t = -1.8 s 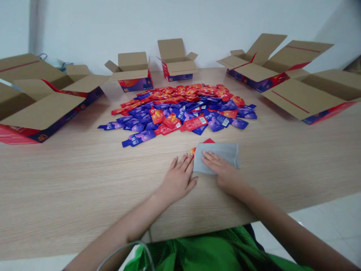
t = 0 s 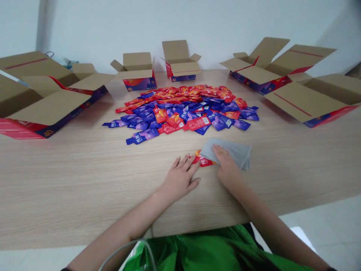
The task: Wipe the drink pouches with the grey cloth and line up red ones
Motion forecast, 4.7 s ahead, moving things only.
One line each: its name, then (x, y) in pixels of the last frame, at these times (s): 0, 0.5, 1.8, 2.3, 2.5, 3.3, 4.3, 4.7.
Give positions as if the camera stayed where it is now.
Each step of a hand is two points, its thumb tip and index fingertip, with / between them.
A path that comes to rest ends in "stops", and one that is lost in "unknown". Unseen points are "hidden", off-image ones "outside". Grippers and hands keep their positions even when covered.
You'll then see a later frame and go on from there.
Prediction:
grey cloth: (226, 154) (234, 155) (214, 151) (213, 153) (236, 146) (243, 173) (237, 172) (233, 172)
right hand: (220, 167)/(209, 150) (224, 168)/(214, 149) (215, 167)/(201, 154) (215, 168)/(201, 156) (242, 146)/(236, 136) (244, 154)/(242, 151) (237, 184)/(234, 163) (244, 197)/(235, 194)

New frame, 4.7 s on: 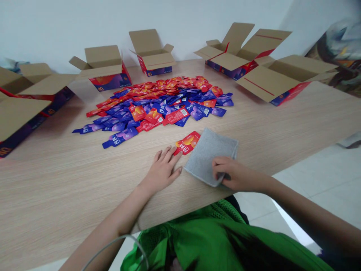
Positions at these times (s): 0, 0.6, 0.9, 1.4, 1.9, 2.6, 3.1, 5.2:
grey cloth: (211, 157) (216, 166) (221, 160) (223, 154) (211, 128) (201, 137) (194, 142) hidden
red drink pouch: (187, 144) (188, 143) (188, 143) (187, 143) (187, 141) (185, 145) (176, 154) (190, 141)
left hand: (181, 168)/(183, 154) (180, 168)/(182, 154) (179, 168)/(182, 154) (179, 168)/(181, 154) (182, 167)/(183, 152) (183, 170)/(183, 153) (184, 170)/(182, 154) (187, 147)/(179, 141)
right hand: (221, 178)/(213, 177) (225, 197)/(207, 181) (233, 164)/(220, 160) (211, 165)/(210, 146) (212, 138)/(204, 125) (190, 145)/(185, 134) (188, 150)/(181, 138) unknown

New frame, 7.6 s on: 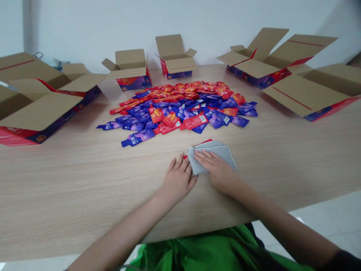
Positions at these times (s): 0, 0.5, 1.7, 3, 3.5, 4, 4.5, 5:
grey cloth: (212, 157) (243, 141) (250, 130) (236, 133) (219, 154) (198, 172) (212, 162) (220, 158)
red drink pouch: (197, 149) (193, 149) (171, 131) stops
purple drink pouch: hidden hidden (216, 119) (204, 160) (196, 164) (203, 154) (188, 166) (194, 162)
left hand: (196, 177)/(195, 162) (206, 163)/(207, 147) (210, 121)/(217, 115) (198, 176)/(199, 160) (187, 187)/(192, 169) (190, 192)/(189, 173) stops
right hand: (214, 168)/(198, 155) (239, 149)/(223, 137) (246, 138)/(235, 126) (237, 140)/(232, 128) (210, 165)/(201, 151) (199, 180)/(188, 163) (208, 177)/(196, 159) (210, 173)/(199, 155)

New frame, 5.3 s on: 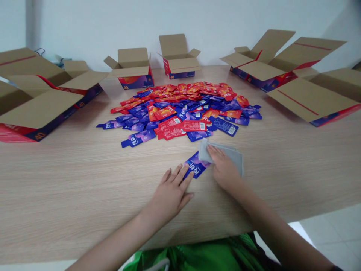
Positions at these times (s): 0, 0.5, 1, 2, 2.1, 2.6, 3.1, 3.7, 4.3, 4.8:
grey cloth: (221, 157) (216, 161) (227, 149) (205, 152) (202, 159) (211, 154) (240, 139) (225, 108) (225, 101) (231, 86)
purple drink pouch: (196, 165) (193, 167) (200, 162) (181, 156) (183, 157) (192, 162) (198, 154) (197, 116) (196, 122) (196, 122)
left hand: (192, 194)/(193, 175) (193, 195)/(193, 175) (191, 166)/(187, 162) (183, 178)/(189, 167) (183, 182)/(190, 171) (183, 185)/(192, 173) (193, 171)/(204, 158) (194, 119)/(194, 121) (190, 98)/(188, 93) (191, 98)/(192, 96)
right hand: (212, 169)/(200, 152) (210, 173)/(198, 156) (223, 156)/(214, 145) (206, 164)/(190, 152) (205, 168)/(188, 157) (206, 167)/(189, 154) (230, 151)/(215, 139) (216, 124)/(205, 115) (217, 126)/(204, 117) (235, 115)/(224, 104)

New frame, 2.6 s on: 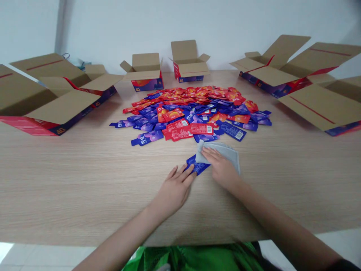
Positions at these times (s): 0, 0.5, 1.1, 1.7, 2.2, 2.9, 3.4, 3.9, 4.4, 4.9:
grey cloth: (218, 157) (248, 144) (234, 113) (234, 106) (242, 92) (250, 84) (239, 83) (237, 77) (237, 77) (232, 76)
purple drink pouch: (198, 163) (205, 156) (205, 119) (204, 125) stops
pile of red and purple pouches: (193, 111) (193, 111) (193, 111) (193, 111) (193, 111) (193, 111) (193, 111) (184, 110) (183, 105) (183, 104)
left hand: (188, 186)/(197, 174) (199, 173)/(210, 161) (202, 122)/(201, 123) (198, 101)/(197, 97) (200, 102)/(201, 99) (191, 130)/(201, 126) (188, 134)/(201, 125) (182, 138)/(185, 124) (184, 122)/(187, 109) (200, 138)/(209, 125)
right hand: (211, 170)/(195, 156) (236, 156)/(222, 143) (223, 128)/(212, 119) (224, 130)/(212, 121) (243, 120)/(233, 108) (259, 87)/(248, 84) (233, 92)/(235, 89) (240, 119)/(246, 108) (220, 103)/(227, 98) (234, 83)/(238, 79)

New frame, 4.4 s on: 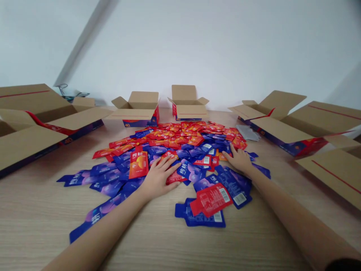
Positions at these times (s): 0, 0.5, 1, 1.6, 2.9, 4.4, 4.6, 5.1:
grey cloth: (248, 132) (238, 127) (245, 135) hidden hidden hidden hidden hidden
red drink pouch: (213, 199) (213, 199) (213, 199) (214, 178) outside outside outside outside
left hand: (177, 183)/(182, 165) (199, 225)/(213, 202) (204, 242)/(213, 203) (208, 193)/(206, 188) outside outside outside outside
right hand: (225, 153)/(232, 146) (239, 130)/(241, 125) (248, 139)/(251, 137) unknown

